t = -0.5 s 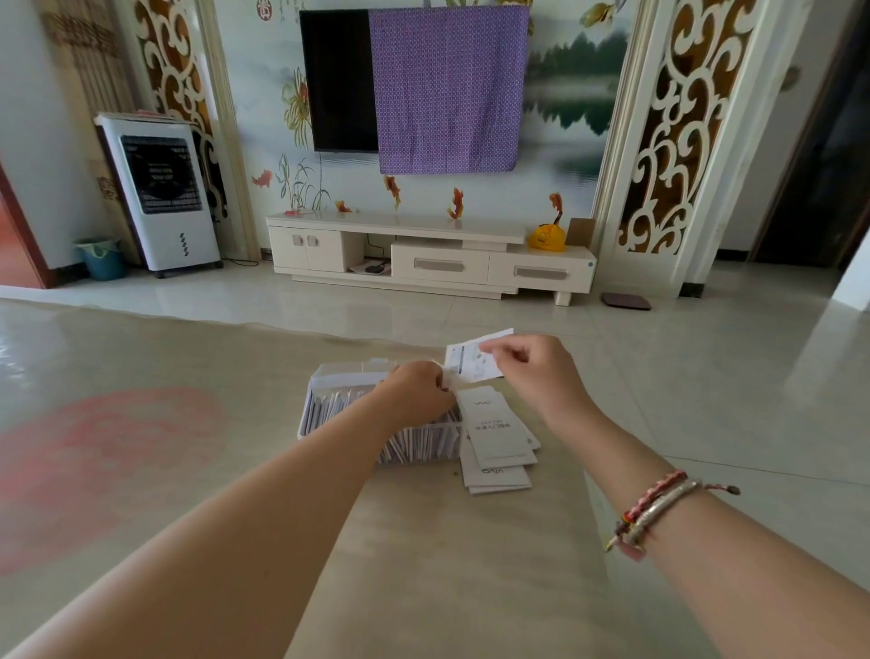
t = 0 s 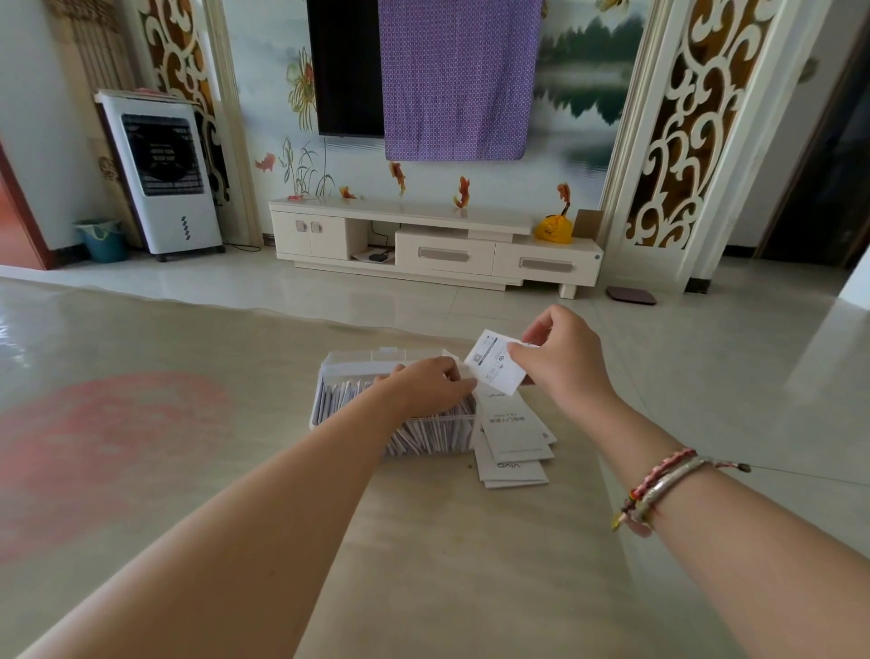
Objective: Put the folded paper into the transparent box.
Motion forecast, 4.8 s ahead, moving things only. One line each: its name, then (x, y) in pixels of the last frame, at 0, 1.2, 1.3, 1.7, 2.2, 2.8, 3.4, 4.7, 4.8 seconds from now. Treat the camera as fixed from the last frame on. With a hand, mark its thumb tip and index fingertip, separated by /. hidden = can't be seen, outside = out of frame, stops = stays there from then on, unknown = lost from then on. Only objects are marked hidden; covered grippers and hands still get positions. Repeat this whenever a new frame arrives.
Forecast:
small folded white paper: (496, 361) (459, 366) (455, 366) (462, 376) (462, 389) hidden hidden hidden hidden
stack of white paper leaflets: (513, 439) (513, 439) (513, 439) (513, 439) (513, 439) (503, 432) (509, 437) (391, 558) (385, 551)
left hand: (471, 381)/(453, 394) (449, 388)/(452, 402) (450, 389)/(452, 402) (425, 353)/(427, 353) (438, 385)/(432, 372) (454, 403)/(478, 398) (467, 470)/(483, 460) (359, 488)/(353, 510) (346, 495)/(338, 511)
right hand: (519, 341)/(531, 338) (466, 350)/(457, 345) (465, 355)/(455, 348) (473, 360)/(460, 354) (462, 381)/(457, 362) (481, 482)/(492, 417) (535, 402)/(537, 404) (411, 540)/(407, 521) (422, 538)/(421, 509)

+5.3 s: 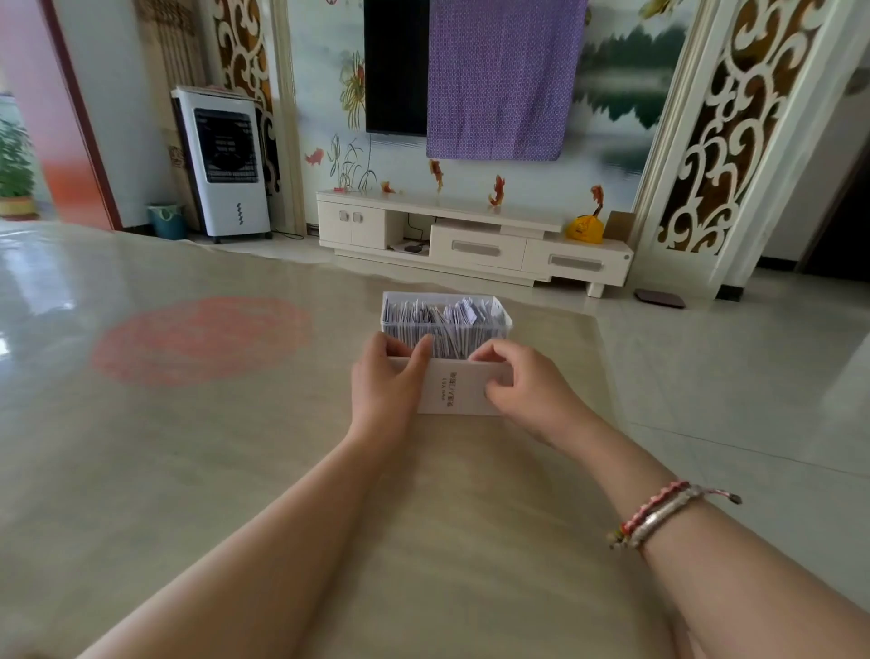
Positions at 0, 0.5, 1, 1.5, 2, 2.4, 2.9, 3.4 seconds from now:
stack of white paper leaflets: (451, 386) (455, 273) (446, 295) (454, 300) (442, 303) hidden hidden hidden
transparent lidded box of folded papers: (446, 327) (446, 327) (446, 327) (446, 327) (446, 323) (447, 295) (446, 307) (455, 290)
left hand: (428, 333)/(409, 358) (421, 269)/(424, 266) (419, 276)/(426, 269) (443, 281)/(433, 264) (385, 294)/(396, 282) (404, 246)/(419, 245) (421, 340)/(432, 273) (419, 313)/(416, 297)
right hand: (486, 384)/(468, 364) (486, 269)/(476, 270) (469, 291)/(460, 288) (459, 291)/(479, 288) (510, 260)/(489, 275) (484, 250)/(472, 270) (465, 339)/(459, 277) (482, 321)/(495, 305)

